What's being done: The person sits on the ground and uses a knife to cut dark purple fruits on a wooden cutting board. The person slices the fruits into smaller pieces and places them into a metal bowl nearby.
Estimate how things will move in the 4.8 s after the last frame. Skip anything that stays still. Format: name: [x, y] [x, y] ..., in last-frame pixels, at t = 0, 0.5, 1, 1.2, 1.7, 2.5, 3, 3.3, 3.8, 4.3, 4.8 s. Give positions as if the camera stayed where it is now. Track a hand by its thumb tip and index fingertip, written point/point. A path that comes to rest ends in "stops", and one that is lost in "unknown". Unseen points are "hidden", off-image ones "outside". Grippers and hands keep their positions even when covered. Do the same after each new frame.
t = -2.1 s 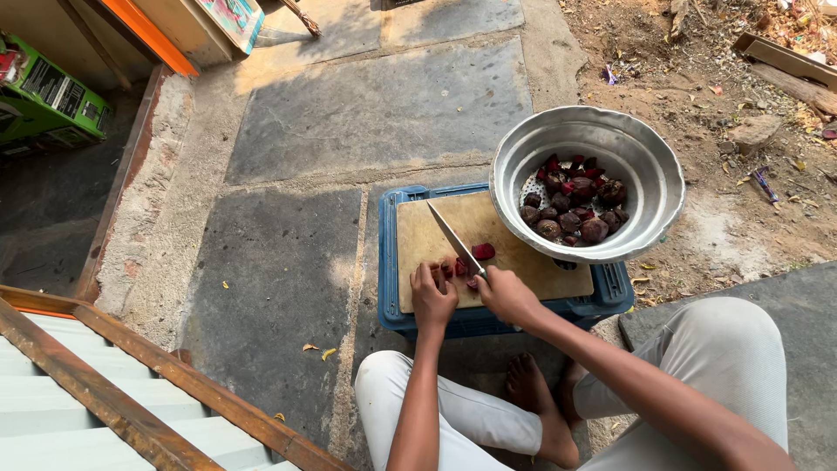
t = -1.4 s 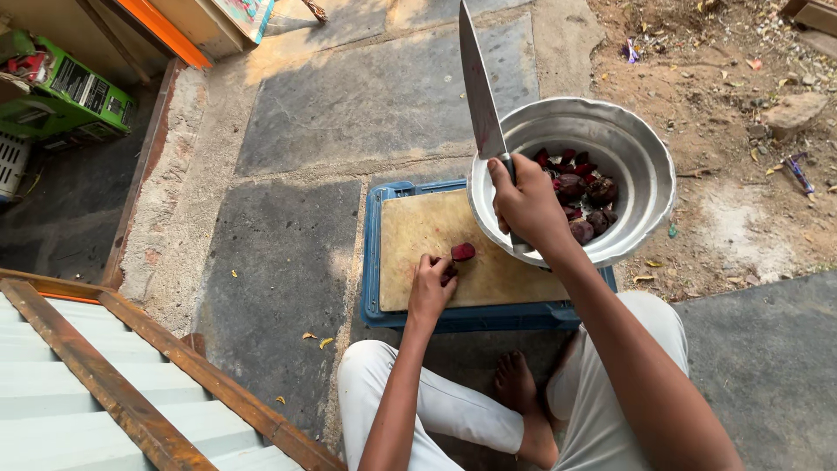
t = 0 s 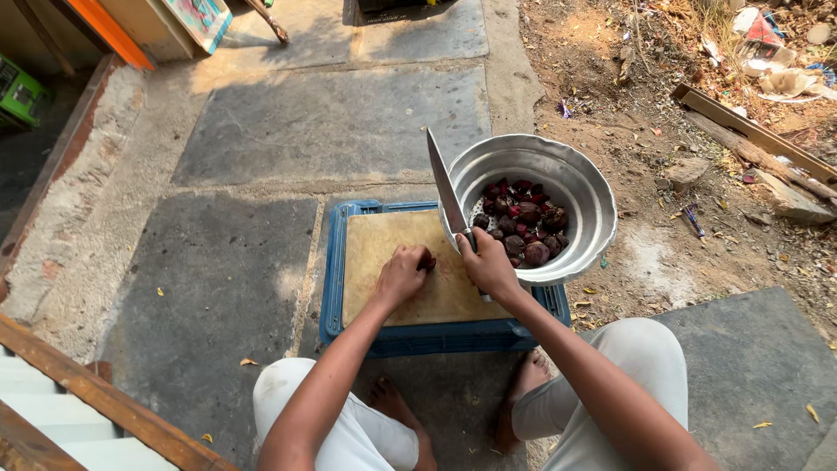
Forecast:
large kitchen knife with black handle: [454, 213] [429, 249] [430, 249] [430, 247] [431, 247] [432, 260] [434, 264] [437, 284] [434, 242] [438, 255] [433, 254]
right hand: [461, 236]/[469, 246] [446, 277]/[460, 281] [441, 274]/[455, 283] [441, 272]/[454, 281] [443, 279]/[455, 280] [442, 289]/[452, 298] [445, 299]/[455, 305] [447, 308]/[457, 316] [438, 265]/[452, 276] [443, 279]/[458, 289] [438, 282]/[449, 288]

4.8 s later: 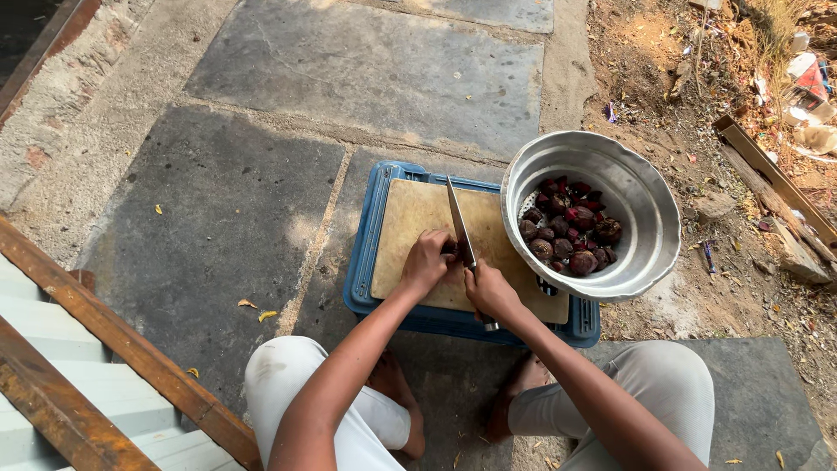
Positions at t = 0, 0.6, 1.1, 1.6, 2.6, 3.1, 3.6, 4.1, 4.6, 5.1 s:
large kitchen knife with black handle: [464, 242] [459, 249] [456, 238] [451, 239] [448, 252] [448, 241] [456, 240] [514, 174] [559, 149] [692, 141]
dark purple beetroot half: [452, 249] [451, 253] [450, 254] [450, 253] [450, 255] [452, 253] [454, 250] [462, 243] [446, 221] hidden
left hand: [448, 254]/[449, 246] [448, 260]/[448, 249] [445, 259]/[443, 251] [442, 260]/[443, 252] [436, 263]/[442, 253] [442, 258]/[445, 255] [446, 255]/[444, 239] [464, 262]/[472, 240] [449, 230]/[452, 219] [503, 214]/[489, 193]
right hand: [464, 273]/[474, 280] [462, 278]/[470, 286] [459, 271]/[471, 281] [457, 272]/[470, 280] [467, 293]/[472, 288] [458, 284]/[468, 278] [463, 273]/[477, 282] [515, 213]/[524, 224] [549, 185]/[549, 198] [655, 158]/[644, 164]

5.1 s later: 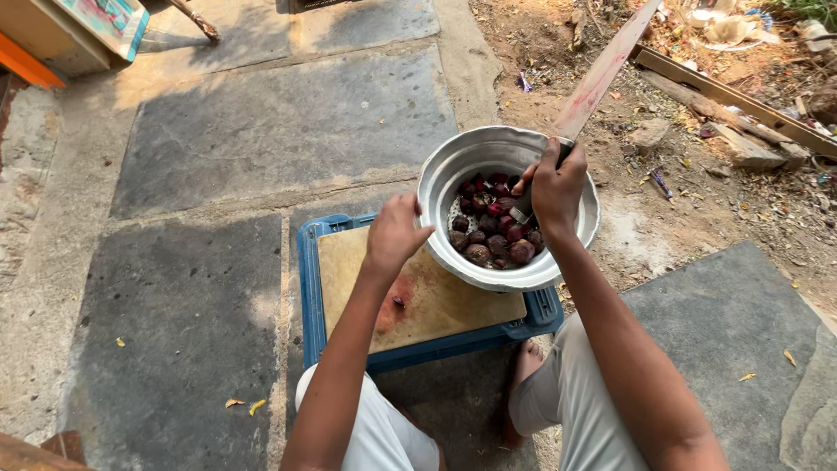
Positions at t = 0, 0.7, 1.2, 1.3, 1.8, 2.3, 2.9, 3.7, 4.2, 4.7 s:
large kitchen knife with black handle: [578, 109] [655, 115] [654, 122] [649, 121] [546, 120] [392, 189] [377, 244] [381, 249] stops
whole dark purple beetroot: [522, 250] [522, 250] [522, 246] [522, 247] [451, 234] [352, 281] [356, 278] [353, 271] [351, 272] [363, 280]
small beetroot scrap: [399, 302] [448, 202] hidden hidden hidden hidden hidden hidden hidden hidden
left hand: [434, 230]/[416, 214] [447, 224]/[435, 196] [509, 256]/[522, 240] [508, 252]/[522, 238] [458, 246]/[456, 217] [360, 288]/[350, 276] [361, 287]/[348, 258] [345, 287]/[337, 253] [353, 285]/[346, 264] [359, 292]/[370, 275]
right hand: [550, 137]/[544, 144] [626, 144]/[615, 156] [629, 151]/[620, 163] [624, 149]/[616, 162] [530, 159]/[527, 169] [398, 228]/[407, 238] [386, 267]/[398, 275] [389, 271]/[402, 281] stops

